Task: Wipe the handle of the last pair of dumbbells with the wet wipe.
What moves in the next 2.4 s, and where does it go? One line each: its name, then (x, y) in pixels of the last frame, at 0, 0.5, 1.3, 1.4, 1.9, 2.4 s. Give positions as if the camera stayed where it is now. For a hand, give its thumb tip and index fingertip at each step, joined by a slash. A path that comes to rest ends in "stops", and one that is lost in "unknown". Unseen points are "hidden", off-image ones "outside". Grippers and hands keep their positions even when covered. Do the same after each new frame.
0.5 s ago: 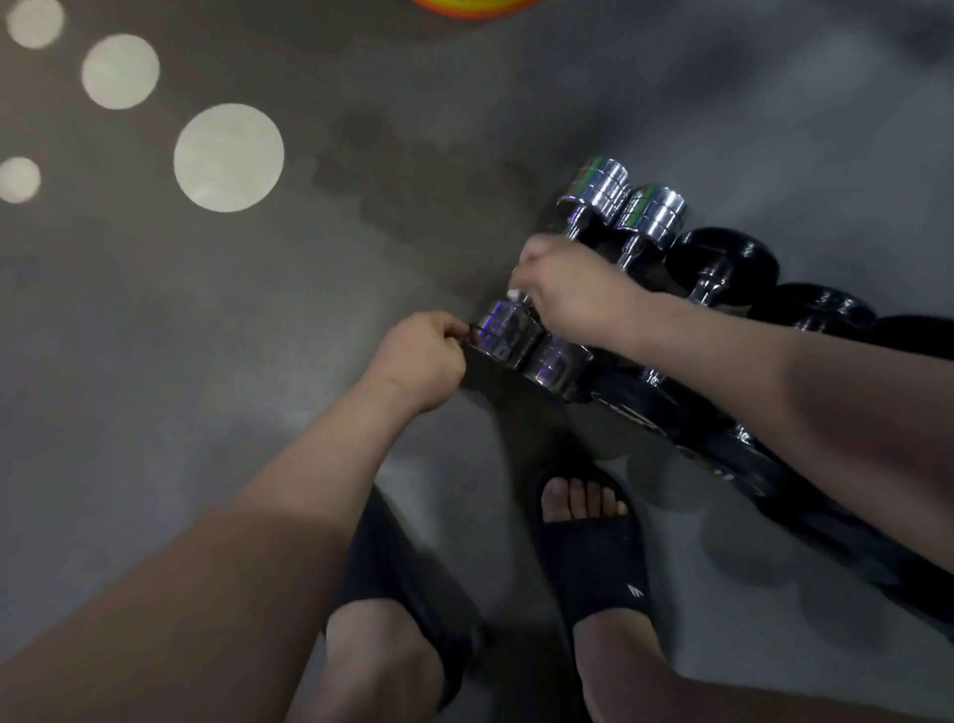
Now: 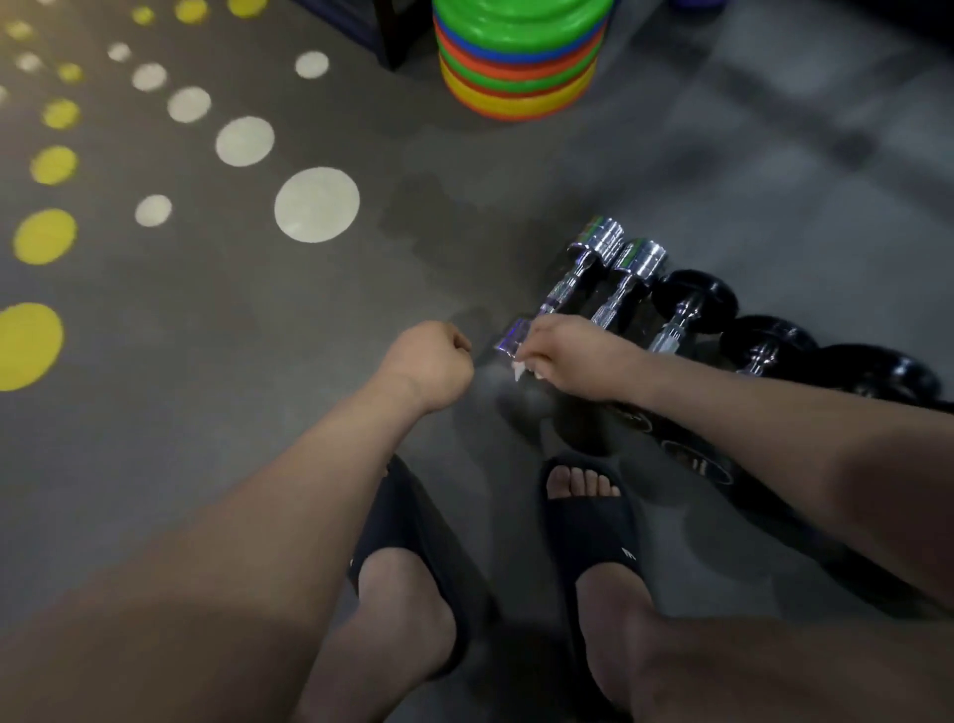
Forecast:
white wet wipe: (520, 368) outside outside outside outside outside
left hand: (452, 352)/(469, 348) (675, 129)/(669, 159) outside outside/(936, 277) (850, 276)/(835, 281) outside
right hand: (532, 356)/(526, 364) outside outside outside outside/(938, 311) outside

